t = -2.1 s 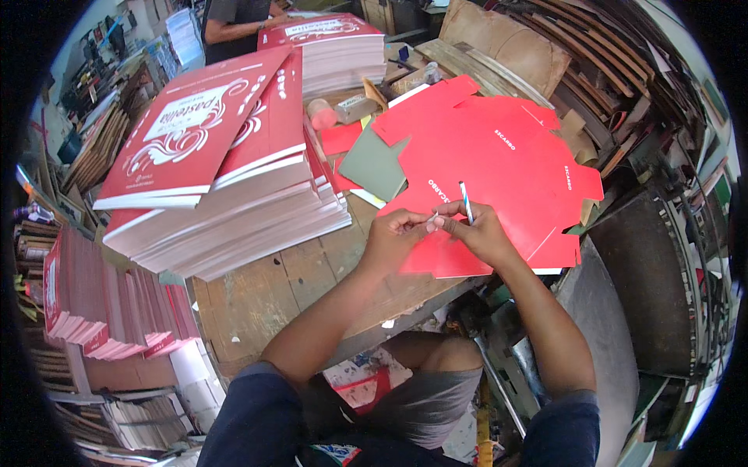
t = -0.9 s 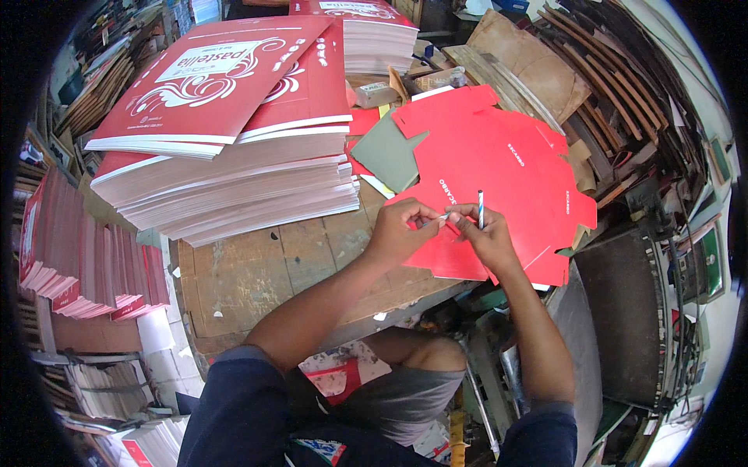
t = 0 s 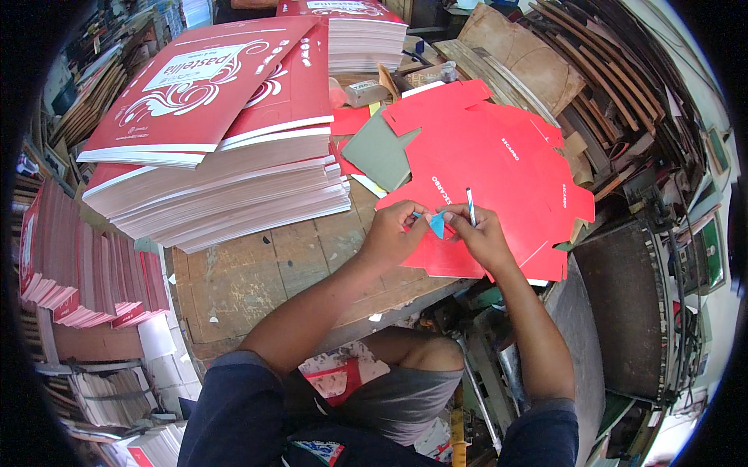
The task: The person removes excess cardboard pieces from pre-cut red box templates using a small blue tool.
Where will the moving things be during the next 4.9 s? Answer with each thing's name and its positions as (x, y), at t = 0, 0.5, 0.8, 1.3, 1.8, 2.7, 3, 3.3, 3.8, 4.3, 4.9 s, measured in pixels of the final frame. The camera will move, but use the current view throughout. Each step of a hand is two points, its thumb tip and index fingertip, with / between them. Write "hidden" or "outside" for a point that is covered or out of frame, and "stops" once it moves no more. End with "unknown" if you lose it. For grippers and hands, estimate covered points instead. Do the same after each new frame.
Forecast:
slim white and blue pen-like tool: (471, 207) (463, 209) (468, 204) (469, 203) (461, 208) (454, 209) (455, 209) (453, 209) (455, 208) stops
left hand: (429, 219)/(428, 215) (429, 217)/(427, 213) (423, 206)/(425, 214) (414, 198)/(419, 215) (414, 201)/(419, 219) (430, 228)/(427, 230) (424, 223)/(421, 217) (420, 221)/(418, 214) (421, 219)/(420, 218) (423, 217)/(424, 217) (426, 223)/(427, 218)
right hand: (447, 216)/(439, 212) (441, 222)/(440, 225) (446, 218)/(446, 221) (447, 214)/(445, 219) (445, 218)/(440, 222) (439, 226)/(433, 216) (439, 222)/(435, 219) (436, 223)/(434, 221) (439, 222)/(437, 214) (441, 223)/(440, 208) (436, 226)/(442, 213)

